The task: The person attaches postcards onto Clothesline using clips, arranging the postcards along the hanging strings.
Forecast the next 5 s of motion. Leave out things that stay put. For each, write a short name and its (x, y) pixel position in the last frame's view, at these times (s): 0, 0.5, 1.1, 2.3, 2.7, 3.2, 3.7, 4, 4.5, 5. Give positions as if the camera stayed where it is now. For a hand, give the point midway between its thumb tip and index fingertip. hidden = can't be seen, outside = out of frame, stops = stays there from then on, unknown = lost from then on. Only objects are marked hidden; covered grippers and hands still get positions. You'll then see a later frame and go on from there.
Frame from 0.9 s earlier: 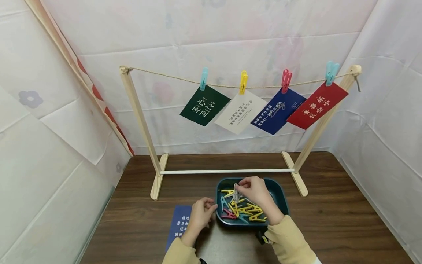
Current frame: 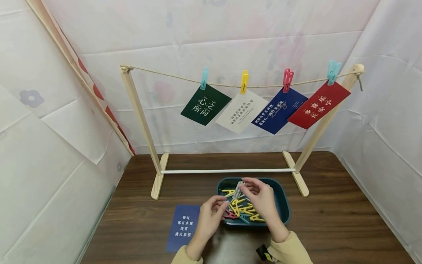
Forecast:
gray plastic clothespin: (237, 190) (235, 191) (235, 192) (231, 197) (232, 199) (236, 200) (239, 203) (241, 203) (242, 205) (242, 206)
left hand: (223, 201) (225, 199) (225, 200) (222, 205) (220, 205) (202, 208) (186, 217) (178, 222) (173, 229) (172, 231)
right hand: (236, 184) (234, 186) (235, 188) (232, 195) (233, 197) (236, 200) (239, 202) (240, 204) stops

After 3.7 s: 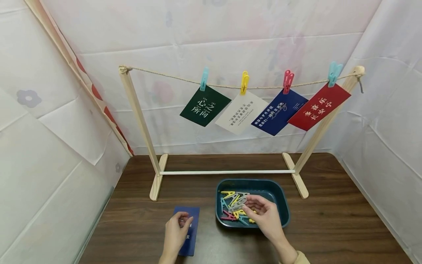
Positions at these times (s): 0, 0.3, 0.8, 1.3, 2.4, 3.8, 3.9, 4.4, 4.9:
blue postcard with four short lines of white text: (183, 230) (183, 230) (183, 231) (183, 230) (183, 230) (187, 198) (186, 196) (185, 186) (182, 175)
gray plastic clothespin: (239, 205) (240, 205) (241, 207) (242, 208) (242, 209) (230, 193) (228, 190) (219, 178) (210, 164)
left hand: (185, 219) (177, 224) (172, 231) (171, 233) (166, 228) (167, 197) (167, 196) (165, 187) (163, 175)
right hand: (238, 204) (239, 206) (240, 207) (241, 208) (243, 209) (227, 194) (226, 191) (215, 179) (205, 165)

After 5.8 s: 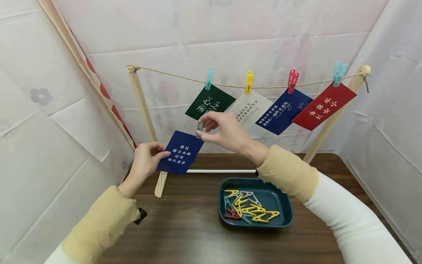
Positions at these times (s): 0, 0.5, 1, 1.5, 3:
blue postcard with four short lines of white text: (180, 153) (178, 142) (177, 131) (172, 121) hidden
gray plastic clothespin: (200, 130) (190, 115) (180, 99) (173, 84) hidden
left hand: (161, 152) (159, 142) (159, 130) (153, 120) unknown
right hand: (193, 128) (184, 113) (173, 97) (165, 83) unknown

